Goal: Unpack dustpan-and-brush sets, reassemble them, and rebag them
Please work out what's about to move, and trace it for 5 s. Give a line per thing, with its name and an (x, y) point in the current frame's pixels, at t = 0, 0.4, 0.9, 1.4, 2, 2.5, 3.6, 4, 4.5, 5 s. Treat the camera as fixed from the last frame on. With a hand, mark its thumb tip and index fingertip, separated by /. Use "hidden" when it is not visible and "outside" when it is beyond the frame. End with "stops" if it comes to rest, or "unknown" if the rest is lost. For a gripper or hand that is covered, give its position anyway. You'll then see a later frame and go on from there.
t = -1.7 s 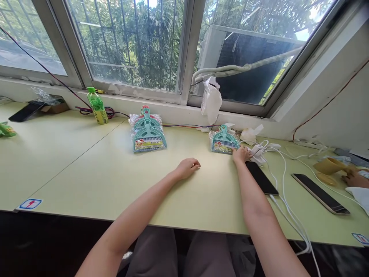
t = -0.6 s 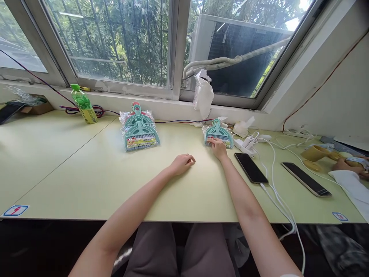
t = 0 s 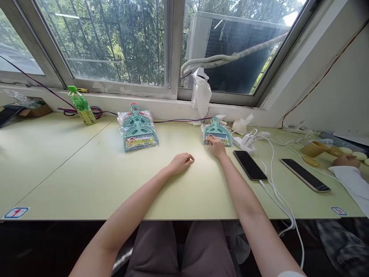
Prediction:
teal dustpan: (139, 133) (139, 133) (139, 133) (139, 133) (139, 133) (138, 131) (165, 141) (174, 144) (172, 139) (175, 137)
small teal hand brush: (139, 132) (139, 132) (139, 132) (139, 132) (139, 132) (137, 129) (164, 139) (173, 143) (171, 138) (174, 136)
colorful paper label: (140, 142) (140, 142) (140, 142) (140, 142) (140, 142) (136, 142) (169, 148) (180, 150) (178, 145) (183, 143)
clear plastic bag: (139, 134) (139, 134) (139, 134) (139, 134) (139, 134) (138, 132) (166, 142) (176, 146) (175, 142) (178, 139)
left hand: (191, 161)/(194, 162) (192, 161)/(194, 162) (191, 161)/(194, 162) (192, 161)/(194, 162) (192, 161)/(194, 162) (155, 139)/(157, 133) unknown
right hand: (211, 143)/(205, 141) (210, 143)/(205, 139) (209, 143)/(204, 141) (218, 142)/(215, 137) (221, 143)/(224, 138) (210, 144)/(205, 138) (194, 152)/(184, 145) (188, 152)/(182, 151) (195, 150)/(184, 141) (196, 141)/(193, 140)

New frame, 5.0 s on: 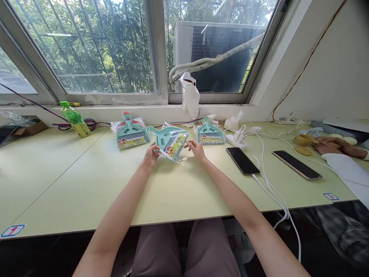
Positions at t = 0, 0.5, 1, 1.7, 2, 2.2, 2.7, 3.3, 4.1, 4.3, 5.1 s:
teal dustpan: (168, 141) (173, 141) (175, 144) (181, 141) (180, 142) (180, 141) (172, 145) (172, 150) (186, 153) (187, 153) (169, 160)
small teal hand brush: (167, 140) (172, 139) (174, 143) (180, 140) (179, 140) (179, 140) (171, 144) (172, 149) (186, 155) (187, 154) (199, 158)
colorful paper label: (176, 146) (180, 146) (183, 149) (188, 146) (186, 146) (186, 146) (182, 149) (213, 163) (228, 164) stops
clear plastic bag: (170, 142) (172, 140) (166, 140) (130, 140) (127, 143) stops
left hand: (159, 149)/(159, 144) (164, 147)/(164, 141) (156, 144)/(155, 138) (120, 146)/(119, 146) (113, 148)/(117, 144) (136, 140)/(136, 138) (163, 143)/(163, 142) (162, 143)/(164, 144) (179, 150)/(180, 146) (181, 152)/(182, 147) (162, 149)/(161, 152)
right hand: (187, 142)/(186, 142) (183, 145)/(184, 146) (185, 146)/(186, 146) (190, 144)/(192, 144) (189, 144)/(190, 144) (189, 144)/(190, 144) (185, 146)/(185, 147) (214, 154)/(214, 155) (184, 149)/(185, 149) (185, 149)/(188, 150) (195, 146)/(199, 150)

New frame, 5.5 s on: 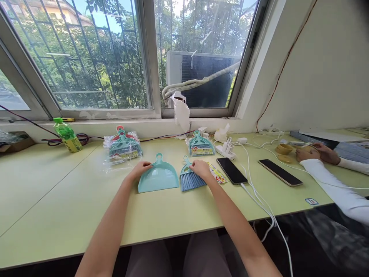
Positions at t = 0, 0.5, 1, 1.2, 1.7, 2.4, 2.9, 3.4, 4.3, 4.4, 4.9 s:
teal dustpan: (159, 176) (157, 180) (157, 180) (157, 180) (157, 180) (162, 180) (186, 183) (185, 183) (188, 183) (187, 182) (184, 180)
small teal hand brush: (190, 175) (191, 174) (191, 174) (191, 174) (191, 174) (192, 177) (184, 182) (184, 183) (186, 183) (186, 182) (184, 180)
left hand: (154, 166)/(153, 168) (147, 160)/(148, 164) (130, 157)/(133, 160) (131, 156)/(134, 160) (144, 157)/(144, 161) (158, 167)/(154, 172) (173, 175)/(169, 183) (169, 171)/(170, 164) (168, 171)/(173, 169) (168, 172)/(173, 170) (169, 166)/(171, 158)
right hand: (191, 166)/(192, 168) (197, 153)/(195, 163) (215, 152)/(214, 157) (212, 154)/(213, 160) (192, 160)/(195, 165) (188, 169)/(191, 169) (179, 173)/(182, 173) (178, 175)/(182, 174) (178, 175)/(182, 173) (178, 175)/(182, 173) (177, 172)/(181, 170)

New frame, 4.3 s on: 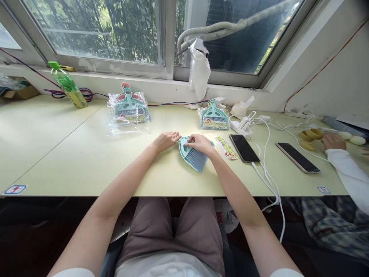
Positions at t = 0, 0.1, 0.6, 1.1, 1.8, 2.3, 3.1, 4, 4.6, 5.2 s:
teal dustpan: (194, 153) (193, 152) (191, 150) (188, 135) (181, 129) (180, 130) (182, 131) (183, 137) (181, 129) (181, 128)
small teal hand brush: (193, 153) (193, 152) (191, 150) (188, 134) (181, 128) (181, 129) (183, 130) (183, 135) (181, 127) (181, 125)
colorful paper label: (226, 148) (226, 148) (226, 148) (226, 148) (219, 149) (210, 147) (199, 139) (190, 142) (189, 133) (189, 134)
left hand: (175, 139)/(180, 138) (175, 139)/(180, 138) (177, 134)/(180, 125) (185, 138)/(182, 129) (176, 139)/(176, 124) (176, 139)/(175, 125) (176, 140)/(176, 127) (184, 142)/(181, 130) (181, 137)/(174, 121) (181, 138)/(174, 121)
right hand: (185, 144)/(189, 143) (185, 144)/(189, 143) (185, 141)/(188, 140) (209, 126)/(208, 128) (217, 139)/(219, 138) (215, 140)/(218, 141) (204, 132)/(204, 132) (195, 135)/(196, 135) (194, 131)/(198, 126) (190, 134)/(192, 129)

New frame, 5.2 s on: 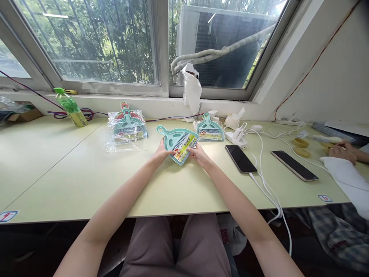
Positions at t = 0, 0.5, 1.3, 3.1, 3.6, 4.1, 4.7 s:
teal dustpan: (178, 143) (178, 144) (180, 146) (176, 142) (177, 140) (181, 138) (183, 136)
small teal hand brush: (178, 141) (178, 143) (179, 144) (175, 141) (175, 139) (181, 136) (182, 133)
clear plastic bag: (125, 135) (125, 135) (120, 134) (162, 126) (163, 126) (170, 130) (173, 128)
left hand: (178, 153)/(171, 137) (178, 154)/(173, 139) (141, 141)/(134, 131) (155, 133)/(143, 126) (163, 137)/(166, 137) (173, 144)/(179, 146) (174, 146)/(180, 144)
right hand: (186, 148)/(188, 144) (186, 150)/(188, 145) (187, 150)/(190, 145) (183, 148)/(187, 143) (184, 147)/(188, 143) (187, 146)/(193, 142) (189, 144)/(195, 139)

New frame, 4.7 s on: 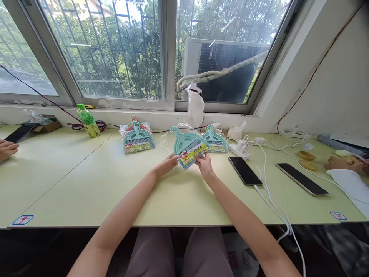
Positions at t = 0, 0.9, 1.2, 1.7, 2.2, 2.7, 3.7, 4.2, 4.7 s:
teal dustpan: (188, 146) (189, 146) (189, 147) (193, 143) (188, 147) (190, 144) (190, 144) (181, 145) (181, 149)
small teal hand brush: (187, 144) (188, 145) (189, 146) (193, 140) (186, 144) (190, 142) (189, 143) (180, 142) (180, 148)
colorful paper label: (193, 152) (193, 154) (193, 155) (196, 149) (191, 153) (194, 151) (193, 151) (183, 149) (182, 154)
clear plastic bag: (180, 139) (183, 142) (185, 143) (192, 143) (187, 149) (190, 148) (189, 147) (181, 147) (180, 151)
left hand: (180, 156)/(185, 154) (186, 158)/(187, 153) (186, 158)/(186, 152) (191, 161)/(195, 159) (182, 151)/(181, 148) (188, 155)/(187, 151) (189, 157)/(186, 152) (176, 154)/(176, 150) (172, 155)/(175, 152)
right hand: (194, 154)/(199, 150) (201, 149)/(200, 151) (201, 149)/(199, 151) (199, 152)/(202, 150) (194, 154)/(196, 152) (197, 153)/(200, 151) stops

